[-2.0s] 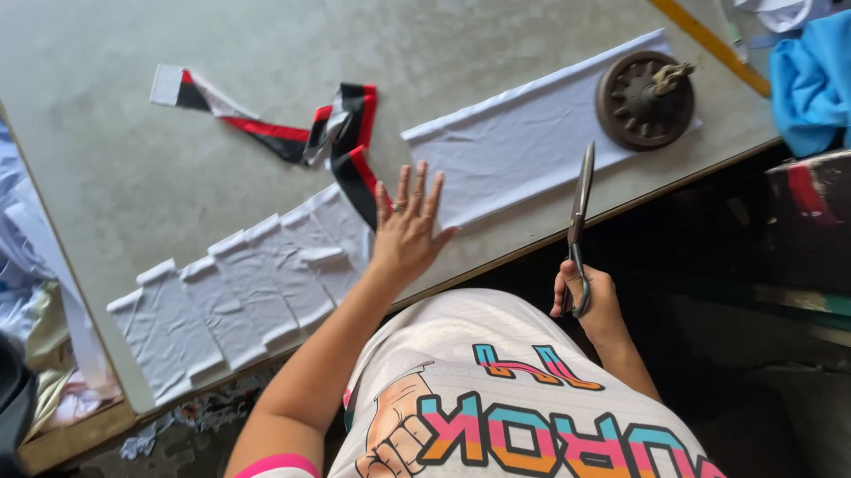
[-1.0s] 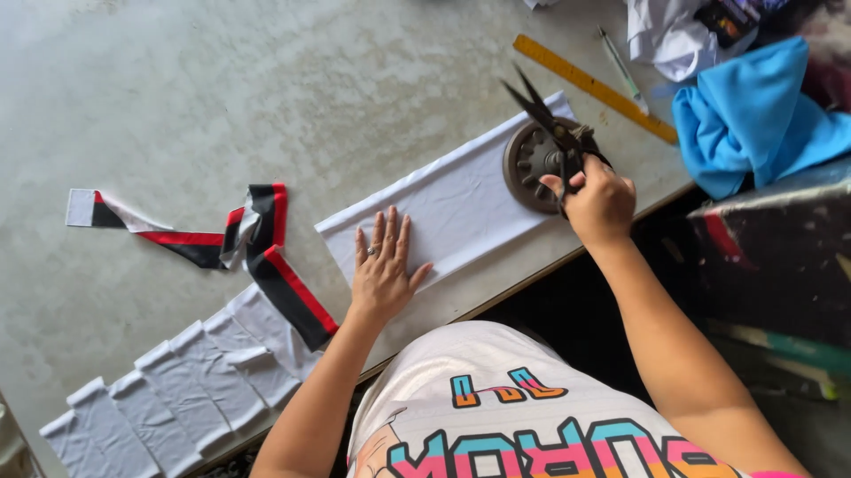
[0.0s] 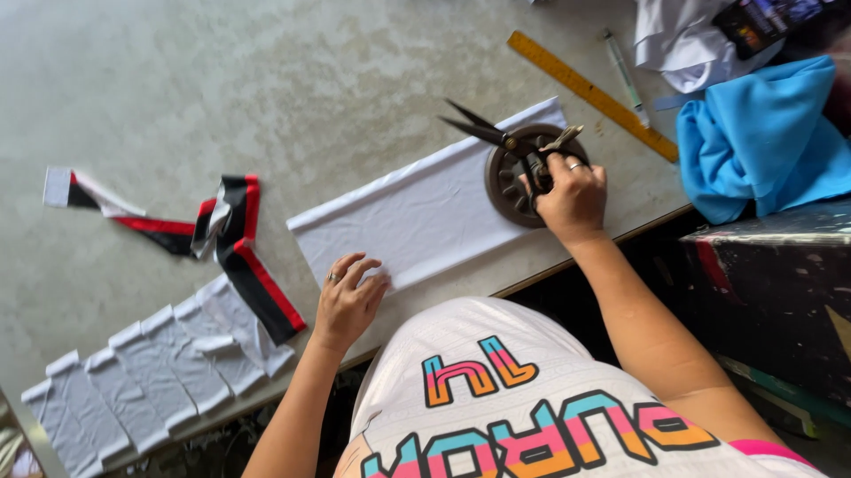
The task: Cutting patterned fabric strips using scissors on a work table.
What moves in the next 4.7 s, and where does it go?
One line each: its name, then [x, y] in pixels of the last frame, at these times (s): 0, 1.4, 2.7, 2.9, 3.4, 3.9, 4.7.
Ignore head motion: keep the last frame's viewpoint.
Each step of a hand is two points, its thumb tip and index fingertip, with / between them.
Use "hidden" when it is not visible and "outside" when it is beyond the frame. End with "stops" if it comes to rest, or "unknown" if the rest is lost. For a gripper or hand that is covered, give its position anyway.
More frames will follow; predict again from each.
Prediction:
large black scissors: [511, 142] [516, 140] [576, 137] [595, 124] [583, 125] [536, 166] [314, 255]
round metal weight with rope: [535, 175] [534, 177] [562, 187] [581, 174] [578, 171] [584, 167] [584, 167]
black and red fabric strip: [222, 222] [222, 222] [222, 222] [222, 222] [222, 222] [226, 204] [182, 192]
long folded white fabric: [425, 215] [430, 215] [402, 223] [402, 218] [397, 229] [388, 230] [388, 230]
left hand: [387, 282]/[385, 282] [327, 374]/[318, 372] [276, 237]/[261, 214] [349, 270]/[307, 230] [346, 282]/[306, 246] [234, 208]/[214, 212] [209, 202]/[204, 204]
right hand: [526, 177]/[548, 164] [523, 178]/[549, 170] [563, 179]/[577, 168] [583, 163]/[597, 154] [578, 167]/[597, 154] [508, 203]/[526, 209] [297, 290]/[310, 298]

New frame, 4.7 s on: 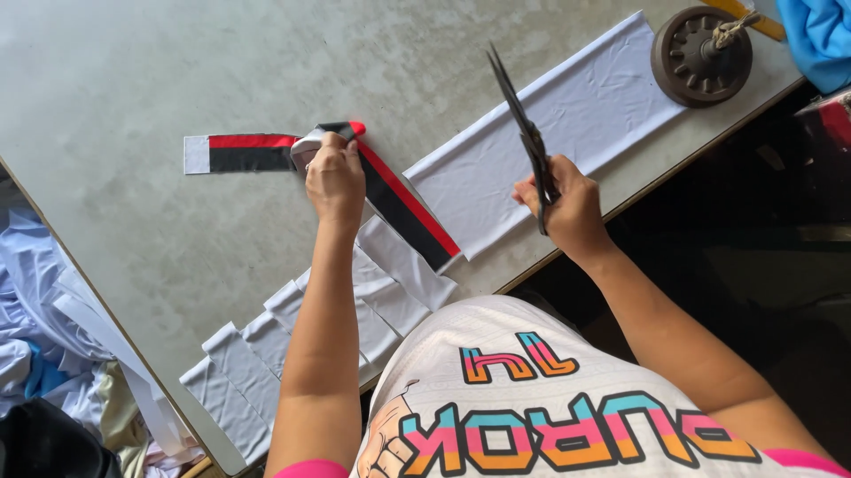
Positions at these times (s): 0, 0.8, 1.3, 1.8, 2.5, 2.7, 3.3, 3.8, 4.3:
large black scissors: [531, 139] [533, 199] [495, 209] [490, 209] [486, 205] [486, 208] [570, 261] [539, 279] [526, 274]
black and red fabric strip: [326, 139] [352, 108] [351, 131] [346, 123] [347, 137] [353, 133] stops
left hand: [352, 146]/[346, 150] [390, 117]/[395, 85] [398, 149]/[400, 112] [387, 141]/[390, 103] [439, 239]/[415, 204] [480, 241]/[435, 187] [484, 233]/[440, 177] [494, 242]/[450, 181] [495, 241]/[449, 182]
right hand: [509, 183]/[526, 187] [507, 251]/[525, 249] [495, 256]/[513, 250] [491, 255]/[510, 248] [489, 253]/[508, 249] [486, 253]/[505, 249] [576, 311]/[588, 309] [562, 316]/[574, 337] [540, 308]/[555, 328]

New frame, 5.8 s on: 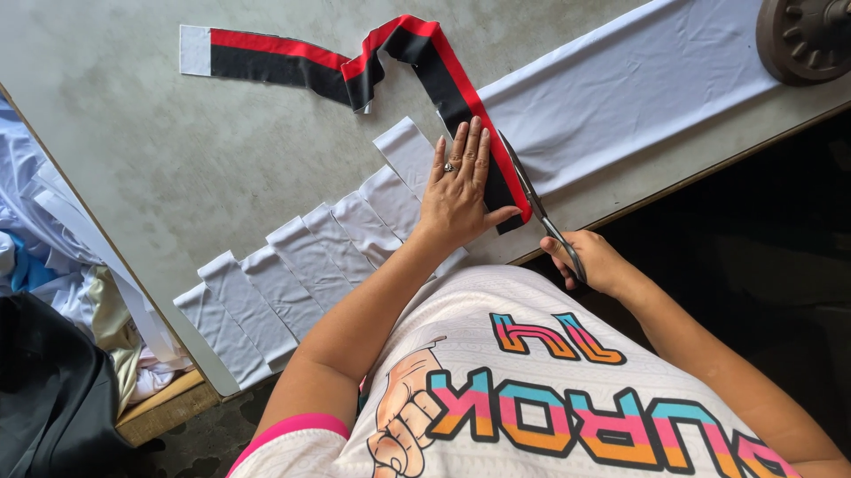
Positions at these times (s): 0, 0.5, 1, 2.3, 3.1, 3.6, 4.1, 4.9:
large black scissors: [535, 203] [528, 186] [522, 176] [522, 112] [576, 138] [579, 136] [575, 135] [628, 182]
black and red fabric strip: [392, 37] [391, 34] [389, 35] [428, 54] stops
left hand: [524, 213]/[487, 132] [515, 187]/[473, 107] [515, 186]/[471, 106] [446, 39]/[452, 35] [477, 59]/[484, 45] [485, 66]/[484, 37] [484, 69]/[482, 36] [553, 157]/[528, 98]
right hand: [539, 234]/[560, 271] [530, 213]/[553, 255] [522, 207]/[549, 245] [498, 179]/[503, 172] [556, 193]/[566, 193] [555, 188]/[567, 190] [554, 188]/[564, 191] [597, 231]/[607, 228]

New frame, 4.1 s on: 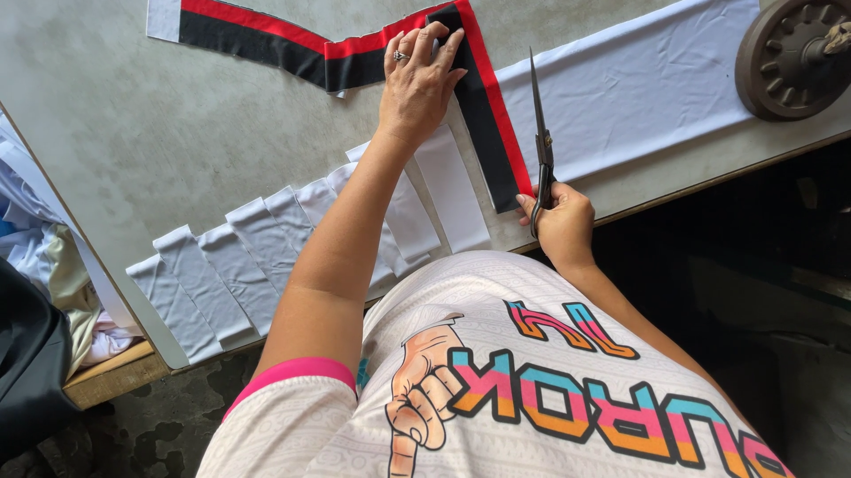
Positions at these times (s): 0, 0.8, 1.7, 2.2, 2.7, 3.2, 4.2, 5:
large black scissors: [544, 146] [590, 198] [561, 251] [548, 240] [547, 237] [545, 219] [535, 187] [527, 162]
left hand: [461, 68]/[460, 33] [517, 166]/[496, 104] [524, 205]/[495, 123] [525, 205]/[495, 123] [525, 204]/[494, 121] [523, 205]/[494, 122] [525, 204]/[497, 120] [519, 167]/[484, 85]
right hand: [518, 196]/[528, 200] [555, 244]/[565, 241] [566, 290]/[575, 312] [549, 272]/[553, 302] [550, 270]/[557, 301] [543, 246]/[551, 283] [535, 221]/[555, 258] [519, 191]/[541, 231]

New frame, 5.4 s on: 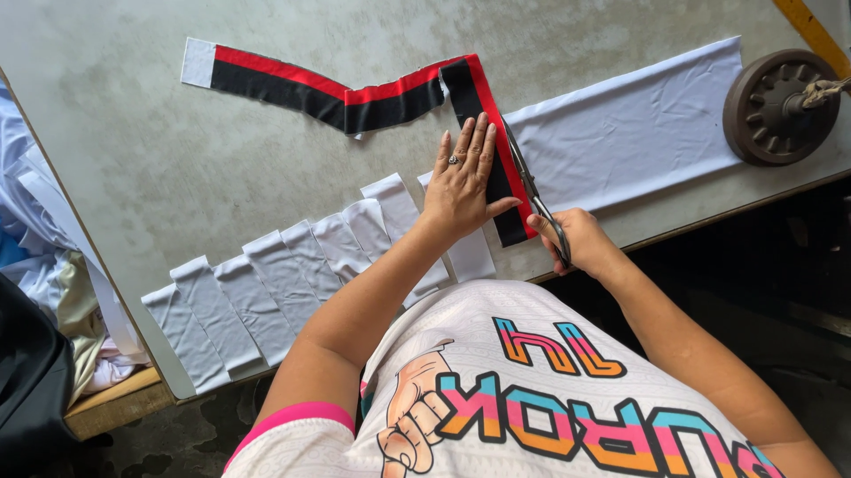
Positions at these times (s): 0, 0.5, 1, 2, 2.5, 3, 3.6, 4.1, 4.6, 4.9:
large black scissors: [529, 189] [597, 100] [573, 182] [596, 170] [591, 169] [629, 238] [589, 259] [585, 258] [586, 234] [586, 233]
black and red fabric strip: [419, 93] [420, 103] [473, 107] [475, 99] [474, 92] [478, 84] stops
small white fabric strip: [468, 250] [514, 253] stops
left hand: [524, 205]/[493, 128] [475, 124]/[466, 99] [505, 71]/[503, 72] [503, 65]/[499, 59] [500, 77]/[516, 44] [575, 219]/[554, 141] stops
right hand: [525, 212]/[547, 252] [550, 160]/[552, 151] [548, 233]/[553, 220] [568, 218]/[575, 219] [565, 218]/[572, 217] [615, 281]/[620, 288] [598, 294]/[592, 322] [586, 293]/[597, 323] [593, 265]/[597, 303] [587, 266]/[601, 301]

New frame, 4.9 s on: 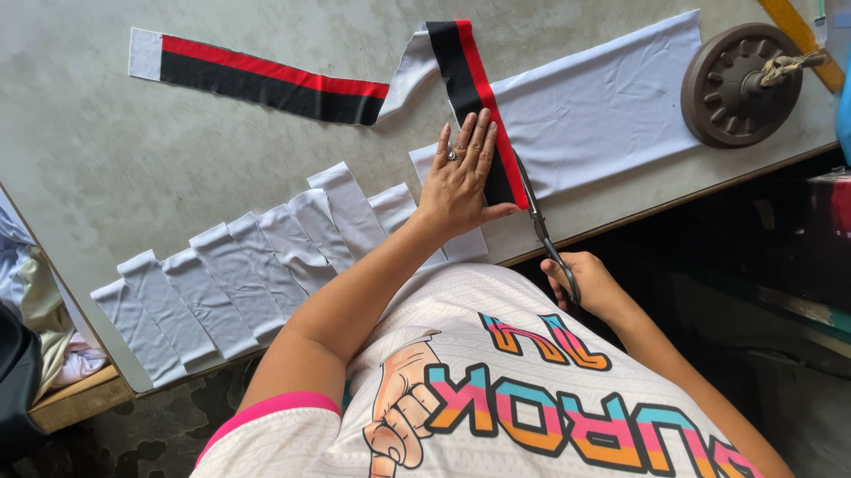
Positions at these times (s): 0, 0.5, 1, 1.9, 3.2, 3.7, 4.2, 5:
large black scissors: [539, 222] [534, 202] [526, 176] [527, 161] [573, 144] [567, 147] [567, 144] [582, 147]
black and red fabric strip: [414, 69] [413, 69] [412, 68] [409, 76] [472, 68] [459, 51] [458, 51] [458, 63]
left hand: [523, 213]/[495, 125] [522, 213]/[496, 125] [521, 214]/[494, 124] [519, 233]/[495, 146] [506, 37]/[513, 30] [509, 69]/[511, 47] [504, 66]/[512, 45] [553, 198]/[537, 125]
right hand: [539, 255]/[554, 291] [531, 231]/[551, 270] [523, 203]/[542, 245] [527, 188]/[545, 227] [551, 197]/[560, 199] [547, 198]/[557, 202] [547, 194]/[560, 202] [556, 196]/[566, 202]

